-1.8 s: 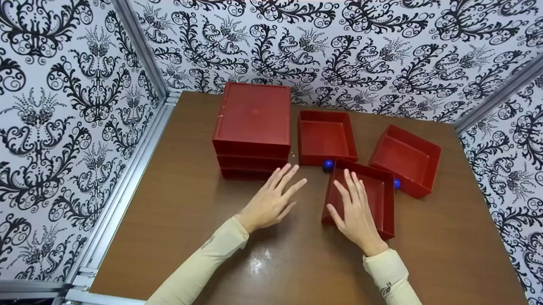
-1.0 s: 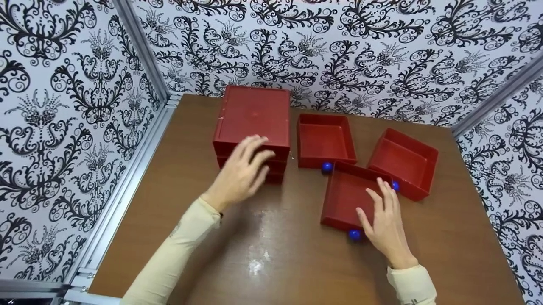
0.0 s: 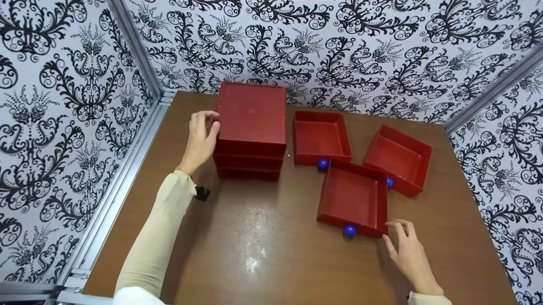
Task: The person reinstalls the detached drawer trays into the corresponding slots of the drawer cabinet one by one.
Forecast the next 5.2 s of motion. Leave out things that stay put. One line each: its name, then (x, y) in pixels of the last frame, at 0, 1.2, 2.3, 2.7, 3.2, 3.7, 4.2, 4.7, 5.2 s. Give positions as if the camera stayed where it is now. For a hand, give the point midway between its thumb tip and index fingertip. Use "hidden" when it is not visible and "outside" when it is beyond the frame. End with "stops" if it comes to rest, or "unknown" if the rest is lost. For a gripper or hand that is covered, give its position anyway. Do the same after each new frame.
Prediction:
red drawer tray with blue knob: (353, 197) (354, 198) (356, 207) (350, 207) (339, 211) (326, 213) (313, 216) (297, 218) (281, 222)
right hand: (387, 233) (384, 235) (388, 248) (386, 249) (375, 249) (363, 250) (352, 249) (337, 248) (324, 248)

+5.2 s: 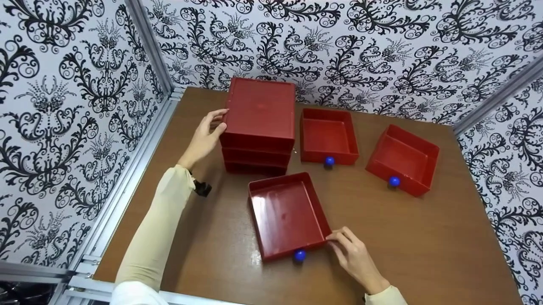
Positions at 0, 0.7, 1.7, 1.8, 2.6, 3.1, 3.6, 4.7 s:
red drawer tray with blue knob: (288, 215) (272, 219) (266, 214) (267, 213) (265, 208) (263, 206) (260, 202) (257, 196)
right hand: (329, 243) (315, 244) (308, 237) (308, 236) (303, 234) (299, 234) (295, 230) (289, 224)

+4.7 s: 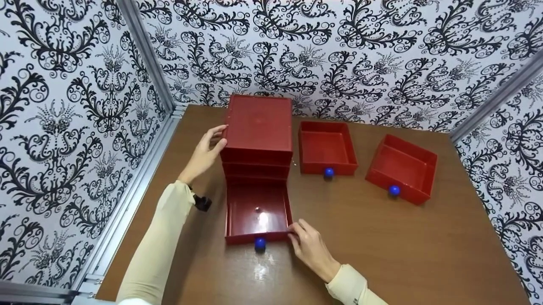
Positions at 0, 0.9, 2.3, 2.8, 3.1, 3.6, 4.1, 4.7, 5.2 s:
red drawer tray with blue knob: (258, 209) (256, 205) (254, 198) (253, 196) (254, 194) (254, 192) stops
right hand: (290, 236) (286, 230) (282, 218) (282, 213) (283, 210) (284, 206) (284, 203) (285, 200) (285, 197)

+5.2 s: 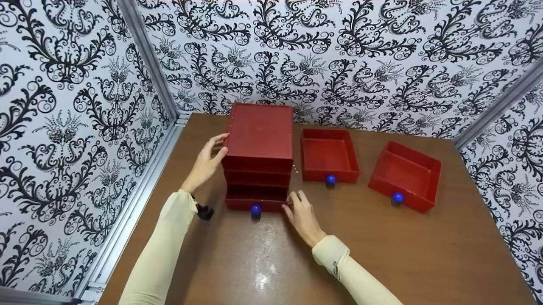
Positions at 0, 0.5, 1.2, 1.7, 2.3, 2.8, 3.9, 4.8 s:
right hand: (287, 205) (288, 201) (289, 197) (290, 194) (290, 190) (289, 191) (327, 182) (358, 174)

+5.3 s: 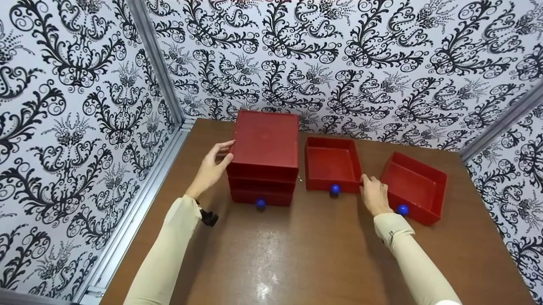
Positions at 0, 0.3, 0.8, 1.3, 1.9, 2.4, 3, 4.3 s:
red drawer tray with blue knob: (333, 164) (333, 165) (334, 165) (333, 165) (335, 169) (335, 170) (335, 174) (338, 185)
right hand: (363, 186) (363, 185) (364, 186) (364, 187) (365, 193) (366, 196) (368, 202) (372, 217)

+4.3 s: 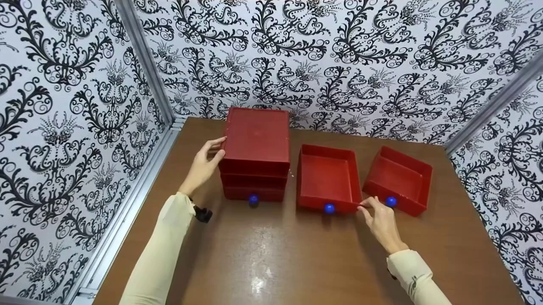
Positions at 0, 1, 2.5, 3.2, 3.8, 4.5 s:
red drawer tray with blue knob: (328, 178) (331, 190) (334, 205) (329, 211) (326, 219) (308, 234)
right hand: (362, 208) (366, 224) (373, 242) (371, 247) (370, 256) (356, 266)

